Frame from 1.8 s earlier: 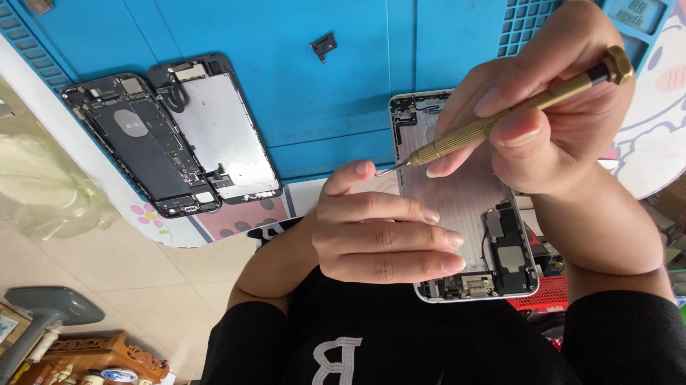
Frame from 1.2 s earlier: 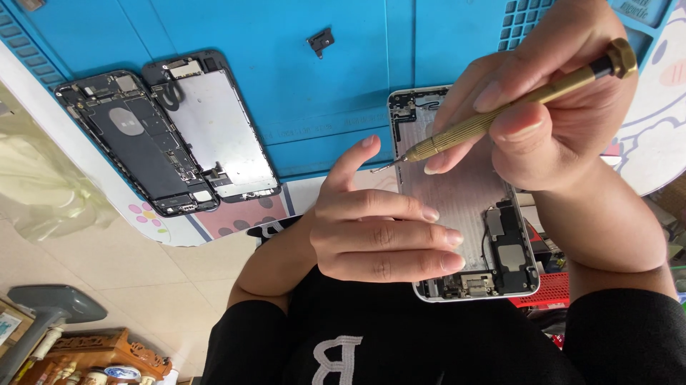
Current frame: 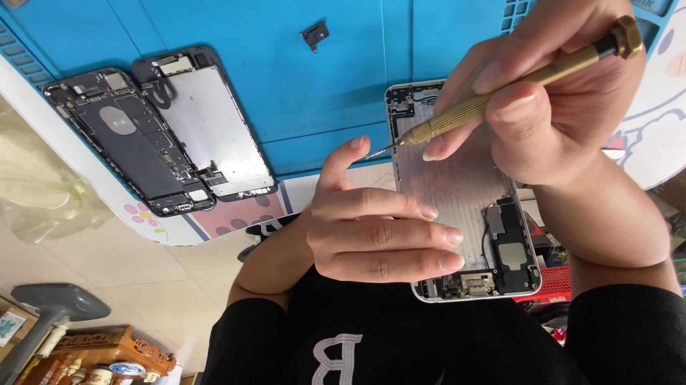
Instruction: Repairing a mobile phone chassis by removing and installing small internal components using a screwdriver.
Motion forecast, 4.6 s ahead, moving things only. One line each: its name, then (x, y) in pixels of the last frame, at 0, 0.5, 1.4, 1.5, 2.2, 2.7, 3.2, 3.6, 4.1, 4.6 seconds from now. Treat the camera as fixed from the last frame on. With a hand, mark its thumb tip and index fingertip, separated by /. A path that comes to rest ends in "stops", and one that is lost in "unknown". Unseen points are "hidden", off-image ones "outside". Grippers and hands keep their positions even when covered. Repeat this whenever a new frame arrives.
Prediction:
silver phone chassis: (463, 189) (463, 188) (463, 188) (462, 188) (461, 189) (459, 189) (454, 188) (450, 187) (451, 190) (445, 198)
brass knurled screwdriver: (512, 94) (519, 83) (508, 83) (508, 83) (503, 85) (512, 65) (490, 69) (492, 77) (520, 41) (592, 56)
left hand: (438, 246)/(451, 260) (433, 249)/(456, 259) (433, 256)/(452, 259) (427, 254)/(452, 259) (431, 256)/(451, 259) (433, 254)/(449, 259) (431, 246)/(446, 253) (430, 251)/(444, 256) (426, 254)/(443, 261) (421, 262)/(435, 262)
right hand: (518, 94)/(508, 63) (521, 82)/(504, 64) (509, 87)/(495, 81) (509, 87)/(495, 81) (504, 89)/(491, 83) (522, 54)/(505, 59) (480, 59)/(503, 52) (485, 77)/(469, 6) (521, 52)/(513, 18) outside

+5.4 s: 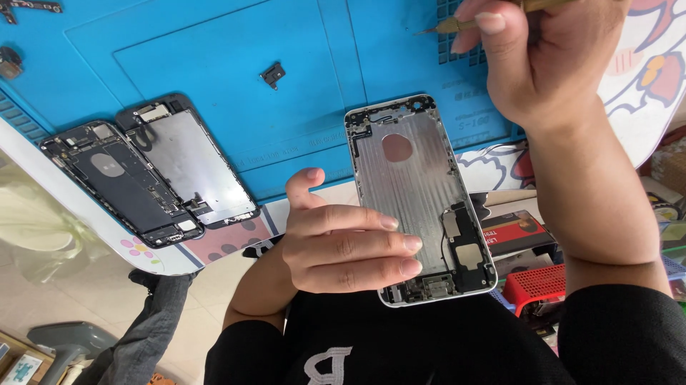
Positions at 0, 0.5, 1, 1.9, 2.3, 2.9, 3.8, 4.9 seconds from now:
silver phone chassis: (418, 198) (415, 197) (414, 196) (416, 197) (423, 197) (413, 125) (413, 98) (413, 98)
brass knurled screwdriver: (520, 7) (509, 9) (497, 11) (476, 73) (491, 76) (519, 78) (538, 99) (515, 104)
left hand: (402, 268)/(410, 269) (398, 264)/(409, 266) (395, 268)/(408, 268) (397, 263)/(411, 268) (411, 267)/(423, 270) (410, 206)/(421, 195) (418, 184)/(382, 177) (409, 161)/(383, 166)
right hand: (509, 29)/(487, 30) (488, 27)/(476, 30) (484, 28)/(474, 28) (436, 48)/(435, 47) (479, 34)/(449, 49) (486, 47)/(469, 59) (478, 119)/(483, 102) (454, 126)/(452, 116)

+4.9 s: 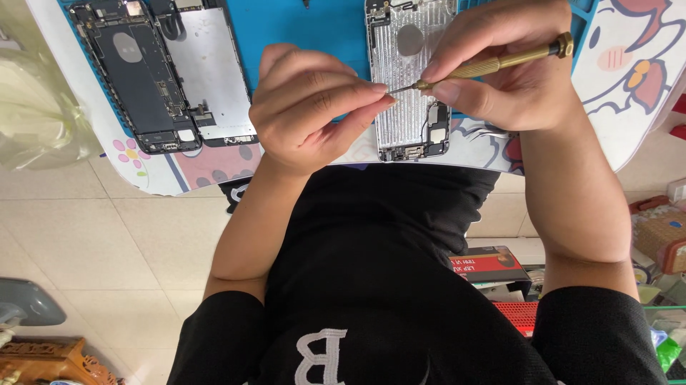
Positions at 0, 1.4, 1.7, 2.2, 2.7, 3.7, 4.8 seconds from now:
brass knurled screwdriver: (485, 66) (482, 80) (481, 79) (479, 79) (478, 79) (479, 82) (526, 31)
left hand: (397, 99)/(375, 88) (398, 111)/(376, 97) (399, 111)/(377, 97) (402, 124)/(373, 92) (399, 108)/(372, 97) (399, 105)/(373, 102) (388, 178)/(390, 154)
right hand: (437, 84)/(436, 71) (430, 103)/(431, 83) (430, 101)/(429, 83) (433, 97)/(431, 81) (432, 96)/(430, 81) (426, 99)/(428, 85) (472, 43)/(464, 37)

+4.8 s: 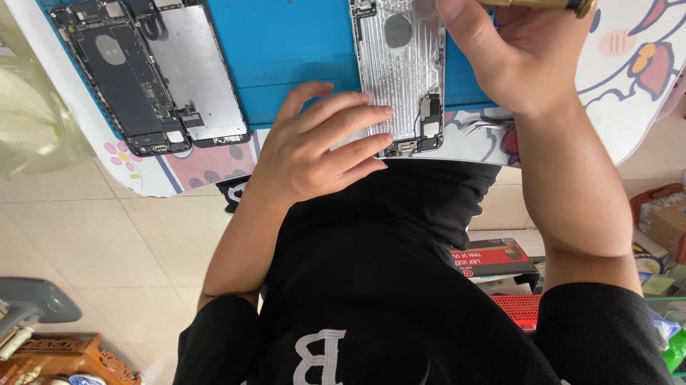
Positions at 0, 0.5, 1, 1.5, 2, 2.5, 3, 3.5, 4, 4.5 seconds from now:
silver phone chassis: (400, 66) (404, 70) (403, 61) (401, 106) (401, 107) (390, 99) (389, 103) (393, 108) (393, 106) (398, 109)
brass knurled screwdriver: (525, 2) (586, 9) (577, 8) (511, 3) outside outside (456, 24) (453, 32) (452, 40) (444, 61)
left hand: (383, 165)/(383, 139) (375, 171)/(377, 141) (388, 167)/(381, 139) (386, 218)/(372, 174) (367, 222)/(371, 172) (331, 194)/(367, 160) (343, 187)/(375, 156) (349, 189)/(380, 160) (351, 185)/(382, 158) (377, 168)/(382, 157)
right hand: (467, 17)/(459, 11) outside (473, 5)/outside (474, 1)/(457, 9) (429, 16)/(425, 23) (423, 23)/(430, 16) (394, 50)/(411, 25) (390, 57)/(405, 32) (390, 66)/(403, 36) (382, 85)/(396, 49)

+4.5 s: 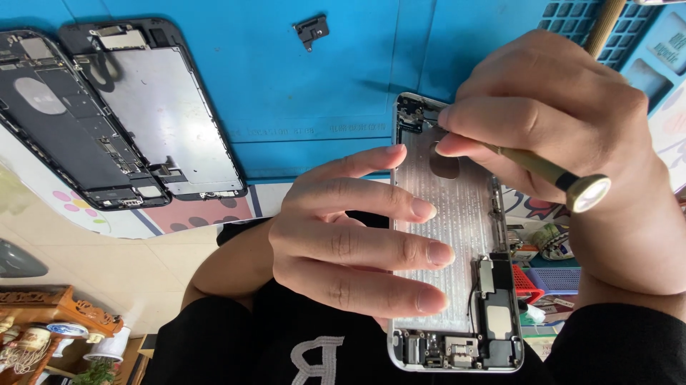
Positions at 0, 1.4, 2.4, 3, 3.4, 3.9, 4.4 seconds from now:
silver phone chassis: (454, 227) (459, 225) (469, 209) (460, 177) (460, 172) (466, 167) (468, 167)
brass knurled screwdriver: (520, 157) (490, 143) (474, 177) (451, 169) (449, 161) stops
left hand: (423, 301)/(433, 301) (398, 327)/(436, 283) (439, 251)/(454, 270) (431, 250)/(461, 259) (422, 239)/(460, 249) (420, 223)/(458, 239) (413, 217)/(460, 237)
right hand: (426, 157)/(456, 126) (464, 176)/(484, 151) (469, 220)/(446, 168) (461, 223)/(462, 177) (453, 218)/(461, 177) (455, 226)/(471, 177) (453, 223)/(468, 176)

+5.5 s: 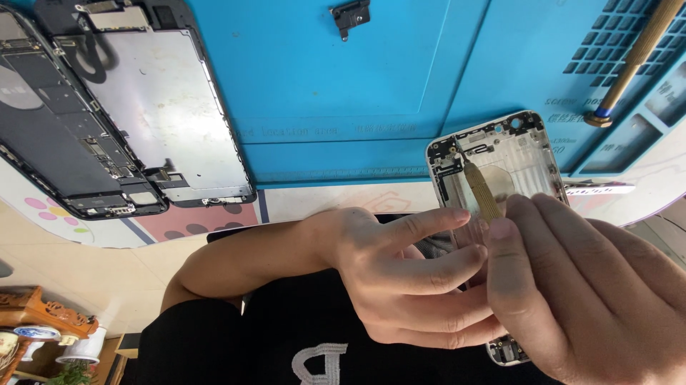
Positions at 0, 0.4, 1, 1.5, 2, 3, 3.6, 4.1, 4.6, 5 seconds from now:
silver phone chassis: (510, 219) (508, 224) (506, 225) (505, 232) (506, 220) (546, 254) (546, 252) (545, 248) (548, 246) (551, 239)
brass knurled screwdriver: (490, 209) (488, 207) (502, 206) (517, 194) (501, 203) (613, 172) (604, 188) (601, 182) (536, 204) (525, 171)
left hand: (456, 271)/(502, 294) (457, 270)/(496, 295) (460, 278)/(501, 298) (463, 285)/(504, 302) (463, 273)/(502, 289) (505, 312)/(551, 349) (506, 302)/(544, 341) (513, 299)/(545, 336) (502, 290)/(534, 324) (514, 291)/(546, 315)
right hand: (487, 268)/(504, 227) (478, 280)/(499, 229) (502, 248)/(537, 216) (514, 229)/(533, 178) (503, 281)/(515, 220) (656, 234)/(617, 176) (591, 238)/(584, 183) (590, 244)/(583, 187) (581, 293)/(532, 227) (533, 224)/(529, 194)

